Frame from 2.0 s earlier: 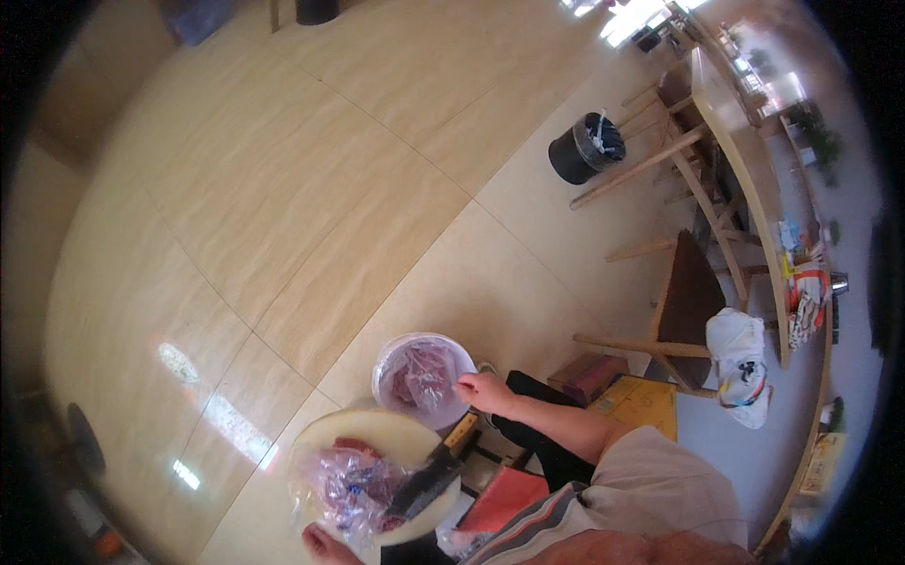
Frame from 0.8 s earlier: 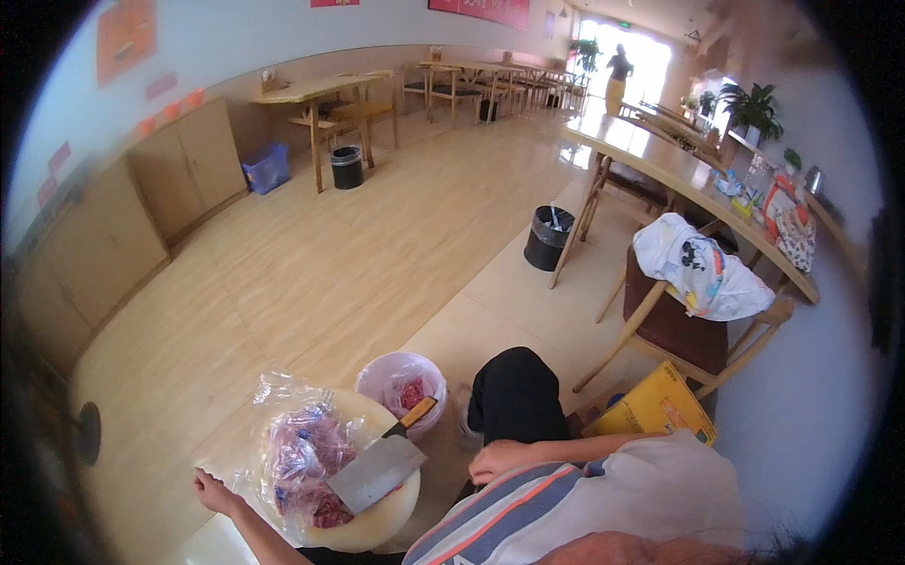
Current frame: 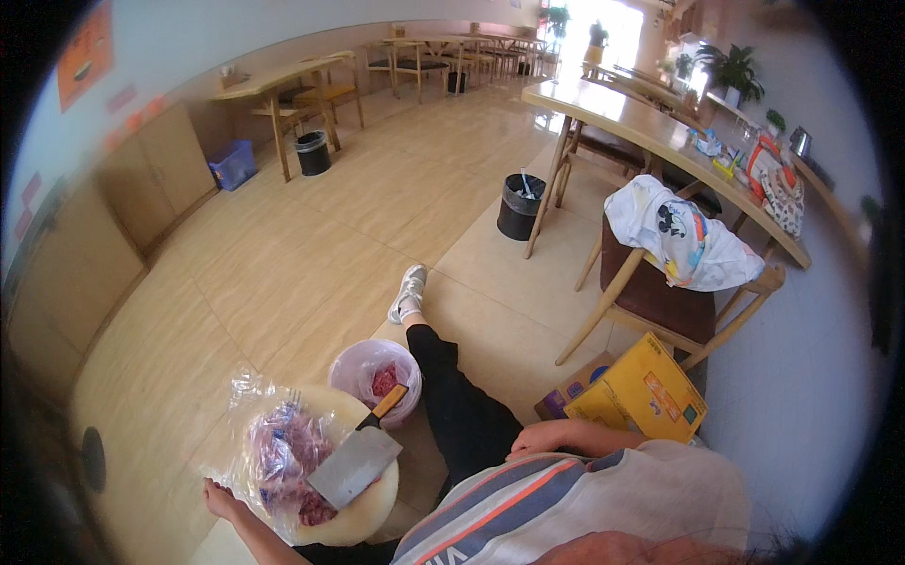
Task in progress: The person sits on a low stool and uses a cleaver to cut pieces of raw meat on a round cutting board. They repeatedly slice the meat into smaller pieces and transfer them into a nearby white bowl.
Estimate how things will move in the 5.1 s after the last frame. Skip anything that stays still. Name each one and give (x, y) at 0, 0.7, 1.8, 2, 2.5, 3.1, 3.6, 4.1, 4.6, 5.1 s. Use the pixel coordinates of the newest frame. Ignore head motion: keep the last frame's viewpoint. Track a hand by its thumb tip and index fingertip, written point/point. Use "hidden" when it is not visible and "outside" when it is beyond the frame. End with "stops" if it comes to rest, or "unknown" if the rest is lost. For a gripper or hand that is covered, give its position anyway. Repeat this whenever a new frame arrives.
steel cleaver with yellow handle: (359, 456) (359, 456) (359, 456) (397, 451) (383, 449) (356, 384) (348, 411) (348, 441) (347, 429) (374, 465)
small chunk of raw meat: hidden hidden hidden hidden (350, 514) (361, 502) (369, 492) (382, 501) stops
left hand: (202, 477)/(210, 482) (195, 481)/(205, 486) (255, 471)/(262, 474) (309, 488)/(310, 488) (345, 512)/(343, 512) (384, 471)/(378, 468) (380, 488)/(380, 488) (381, 502)/(378, 502) (387, 515)/(386, 508) (395, 519)/(390, 508)
right hand: (507, 463)/(518, 463) (501, 466)/(499, 464) (459, 382)/(456, 375) (433, 401)/(426, 395) (422, 409)/(411, 403) (415, 393)/(400, 384) (412, 401)/(405, 393) (410, 417)/(403, 410) (406, 423)/(395, 414) (428, 451)/(431, 443)

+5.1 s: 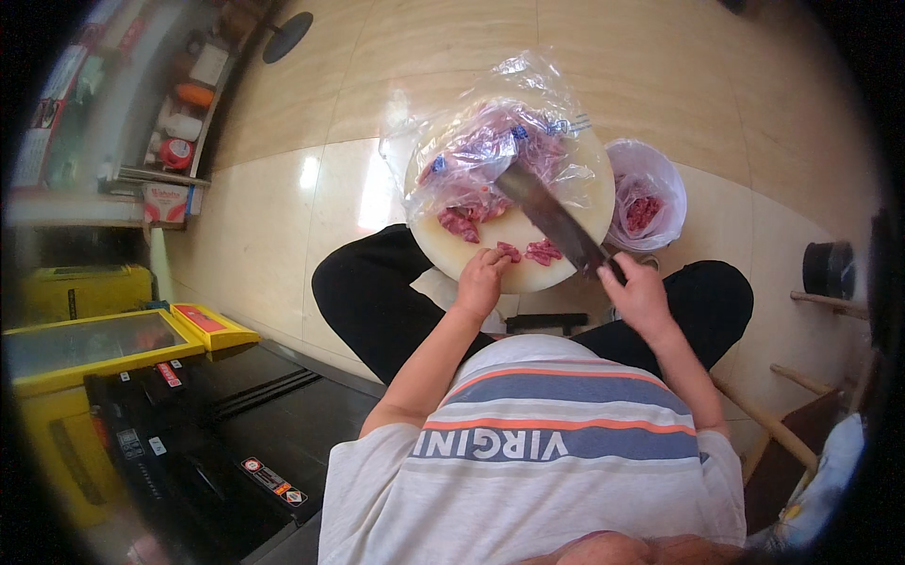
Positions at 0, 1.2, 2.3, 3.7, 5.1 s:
steel cleaver with yellow handle: (557, 226) (542, 273) (598, 195) (586, 217) (543, 244)
handful of cut meat pieces: (543, 253) (543, 253) (550, 246) (546, 234) (534, 239)
left hand: (500, 271)/(510, 260) (503, 266)/(507, 260) (539, 245)/(544, 230) (548, 246)/(549, 232) (539, 253)/(543, 246)
right hand: (602, 272)/(610, 269) (587, 309)/(600, 306) (622, 249)/(631, 252) (613, 267)/(628, 271) (586, 289)/(590, 289)

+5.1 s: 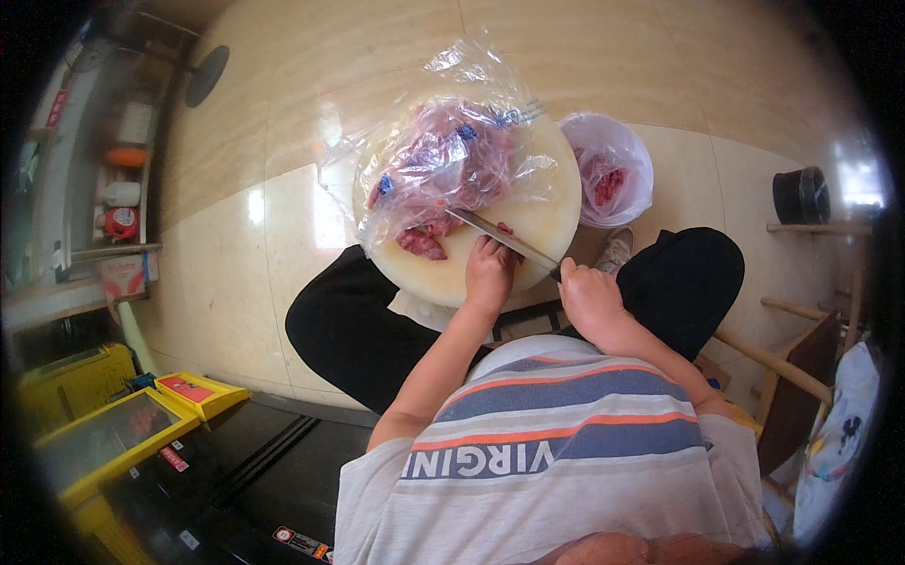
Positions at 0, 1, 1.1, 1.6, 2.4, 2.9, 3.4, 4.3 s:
steel cleaver with yellow handle: (518, 247) (517, 241) (519, 242) (535, 253) (536, 241) (517, 235) (501, 235) (516, 239)
left hand: (513, 253)/(516, 245) (514, 256)/(519, 247) (512, 253)/(517, 243) (512, 249)/(515, 242) (495, 233)/(512, 238) (492, 251)/(486, 233) (504, 252)/(500, 240) (500, 254)/(496, 243)
right hand: (571, 282)/(575, 281) (564, 278)/(577, 271) (565, 277)/(579, 271) (585, 290)/(599, 287) (582, 271)/(592, 263) (570, 270)/(586, 267) (548, 268)/(563, 264) (569, 276)/(584, 273)

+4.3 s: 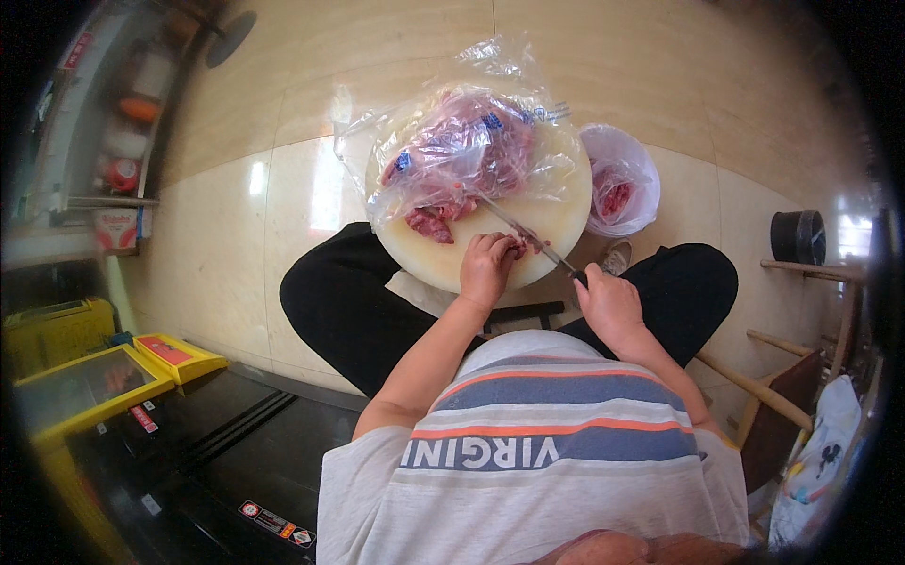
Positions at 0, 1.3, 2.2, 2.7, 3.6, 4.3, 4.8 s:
steel cleaver with yellow handle: (534, 242) (537, 239) (519, 240) (519, 240) (516, 241) (527, 248) (515, 246)
left hand: (514, 255)/(513, 243) (507, 250)/(506, 238) (516, 254)/(517, 246) (516, 256)/(515, 242) (510, 257)/(512, 252) (495, 253)/(500, 242) (505, 258)/(508, 254)
right hand: (578, 285)/(593, 284) (580, 280)/(594, 279) (563, 279)/(574, 275) (563, 279)/(577, 275) (559, 283)/(573, 280) (572, 288)/(586, 287) (553, 288)/(568, 286)

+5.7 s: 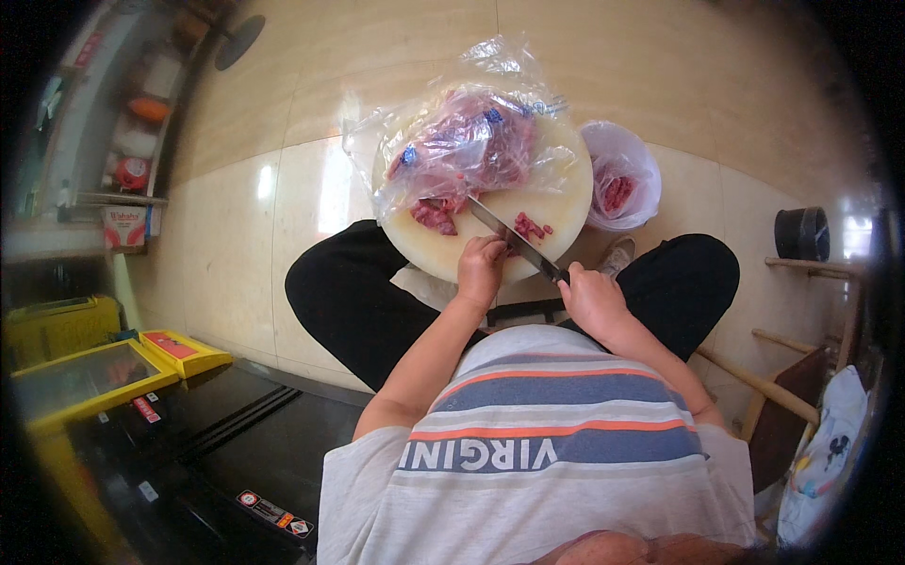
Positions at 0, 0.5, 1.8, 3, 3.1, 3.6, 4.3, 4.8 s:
steel cleaver with yellow handle: (519, 246) (513, 242) (532, 218) (545, 210) (547, 208) (593, 184) (681, 149) (720, 130)
handful of cut meat pieces: (526, 233) (526, 231) (499, 232) (508, 217) (509, 218) (543, 233) (558, 215) (606, 187)
left hand: (502, 252)/(504, 247) (508, 254)/(506, 251) (484, 215)/(496, 206) (491, 196)/(506, 188) (491, 196)/(503, 189) (539, 230)/(532, 225) (557, 198)/(560, 199) (600, 171)/(602, 176)
right hand: (561, 284)/(577, 284) (556, 279)/(571, 277) (562, 257)/(563, 258) (568, 250)/(568, 251) (569, 250)/(570, 251) (603, 232)/(602, 235) (680, 201)/(677, 207) (709, 162)/(709, 170)

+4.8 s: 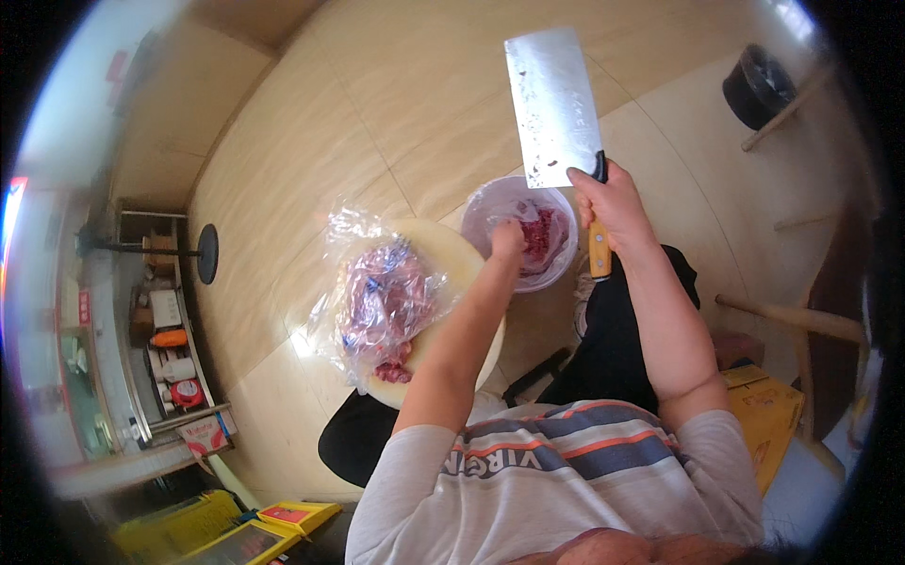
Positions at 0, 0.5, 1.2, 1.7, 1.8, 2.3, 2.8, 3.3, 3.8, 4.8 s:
steel cleaver with yellow handle: (559, 123) (553, 119) (538, 125) (496, 156) (486, 162) (446, 273) (452, 371) (447, 380) (438, 380) (412, 376)
long piece of raw meat: (393, 373) (393, 373) (393, 373) (386, 364) (385, 363) (430, 379) (435, 370) (436, 371) (429, 374) (423, 370)
left hand: (518, 220)/(525, 221) (507, 225)/(509, 220) (511, 306)/(513, 291) (409, 363)/(397, 353) (402, 360)/(392, 353) (451, 376)/(444, 365) (447, 380)/(439, 365) (449, 387)/(445, 375) (448, 389)/(443, 375) (447, 381)/(442, 368)
right hand: (569, 171)/(578, 177) (563, 171)/(570, 177) (558, 169)/(571, 176) (522, 200)/(532, 200) (512, 206)/(523, 206) (494, 309)/(497, 289) (510, 375)/(508, 367) (503, 377)/(502, 372) (487, 370)/(487, 366) (452, 359)/(454, 354)

